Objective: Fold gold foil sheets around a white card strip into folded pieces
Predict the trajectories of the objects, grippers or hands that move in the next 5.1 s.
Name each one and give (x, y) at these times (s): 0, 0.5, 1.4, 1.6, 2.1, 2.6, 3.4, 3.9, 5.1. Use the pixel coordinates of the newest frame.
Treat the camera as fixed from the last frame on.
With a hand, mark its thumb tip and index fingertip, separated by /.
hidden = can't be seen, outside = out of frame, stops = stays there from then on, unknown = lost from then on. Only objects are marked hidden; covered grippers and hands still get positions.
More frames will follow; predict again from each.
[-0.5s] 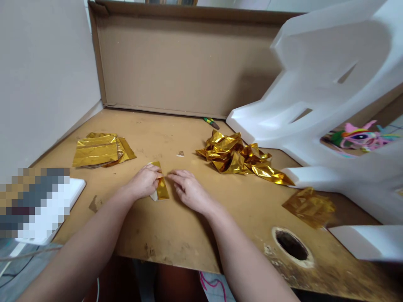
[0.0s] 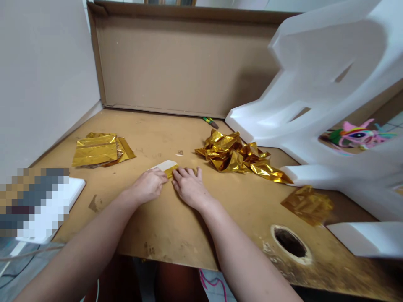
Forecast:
left hand: (161, 182)/(168, 186) (170, 186)/(173, 178) (153, 176)/(156, 179) (160, 177)/(161, 179) (169, 185)/(172, 180) (153, 173)/(153, 179) (166, 179)/(168, 179) (154, 173)/(156, 178) (159, 177)/(159, 180)
right hand: (173, 179)/(170, 172) (174, 179)/(176, 178) (191, 180)/(185, 182) (192, 180)/(185, 185) (174, 182)/(171, 180) (190, 180)/(184, 182) (177, 176)/(174, 175) (184, 177)/(182, 176) (183, 179)/(179, 184)

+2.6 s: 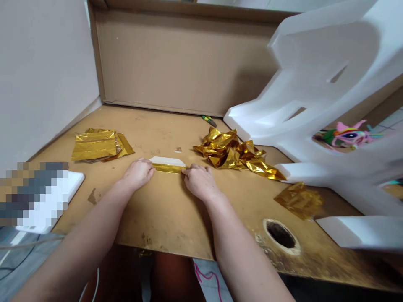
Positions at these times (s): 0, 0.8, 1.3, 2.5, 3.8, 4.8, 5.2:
left hand: (152, 168)/(152, 174) (165, 174)/(166, 174) (153, 168)/(155, 174) (158, 172)/(157, 176) (168, 177)/(172, 170) (152, 171)/(156, 171) (160, 173)/(160, 171)
right hand: (188, 176)/(182, 178) (175, 172)/(173, 170) (182, 172)/(180, 172) (182, 175)/(178, 180) (166, 180)/(171, 167) (154, 183)/(157, 168) (168, 181)/(171, 169)

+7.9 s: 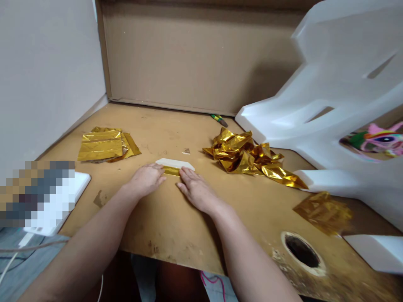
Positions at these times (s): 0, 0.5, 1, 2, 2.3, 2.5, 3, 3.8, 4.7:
left hand: (164, 177)/(163, 174) (181, 188)/(180, 173) (170, 180)/(170, 172) (155, 174)/(159, 173) (155, 172)/(159, 176) (156, 172)/(159, 175) (162, 174)/(163, 174) (164, 179)/(168, 174) (165, 182)/(169, 179)
right hand: (176, 182)/(177, 170) (182, 182)/(183, 169) (193, 180)/(193, 174) (188, 183)/(186, 179) (187, 177)/(187, 165) (178, 179)/(177, 163) (174, 188)/(182, 174) (187, 185)/(191, 181) (164, 197)/(169, 179)

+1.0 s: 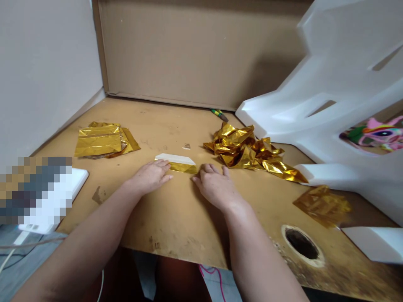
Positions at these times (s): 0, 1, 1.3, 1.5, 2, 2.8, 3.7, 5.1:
left hand: (171, 175)/(171, 167) (155, 169)/(160, 168) (155, 167)/(159, 171) (156, 167)/(159, 170) (162, 169)/(163, 169) (164, 174)/(168, 169) (165, 177)/(170, 174) (163, 175)/(164, 178)
right hand: (194, 174)/(194, 169) (189, 177)/(187, 173) (188, 172)/(188, 159) (179, 174)/(178, 158) (175, 183)/(183, 169) (188, 180)/(192, 176) (165, 192)/(170, 174) (167, 182)/(166, 171)

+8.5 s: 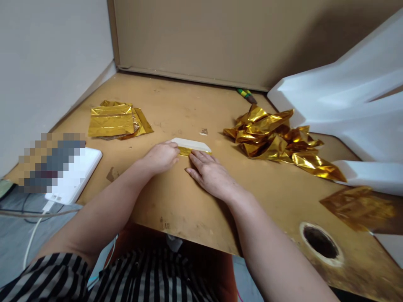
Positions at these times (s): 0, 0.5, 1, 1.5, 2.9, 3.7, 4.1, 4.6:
left hand: (176, 157)/(175, 156) (180, 159)/(179, 161) (192, 173)/(199, 160) (179, 159)/(180, 160) (195, 172)/(198, 160) (174, 155)/(173, 158) (180, 151)/(177, 151) (179, 154)/(177, 156)
right hand: (187, 167)/(184, 155) (202, 166)/(199, 163) (195, 163)/(192, 153) (202, 163)/(198, 161) (198, 166)/(198, 157) (203, 162)/(202, 165) (202, 160)/(203, 160) (188, 159)/(182, 154)

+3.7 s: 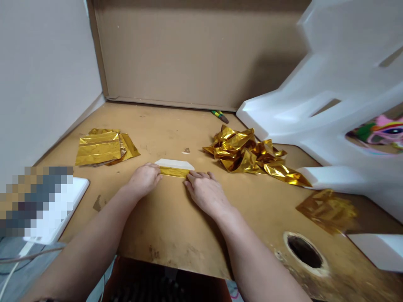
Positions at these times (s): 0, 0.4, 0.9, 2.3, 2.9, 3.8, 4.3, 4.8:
left hand: (159, 175)/(159, 178) (165, 171)/(163, 170) (164, 174)/(163, 175) (160, 175)/(160, 181) (159, 176)/(161, 181) (158, 174)/(159, 177) (160, 176)/(161, 181) (159, 178)/(161, 184)
right hand: (186, 180)/(186, 183) (184, 178)/(186, 178) (171, 178)/(167, 174) (196, 178)/(194, 181) (179, 186)/(175, 177) (179, 188)/(175, 179) (179, 188)/(177, 181) (179, 188)/(175, 183)

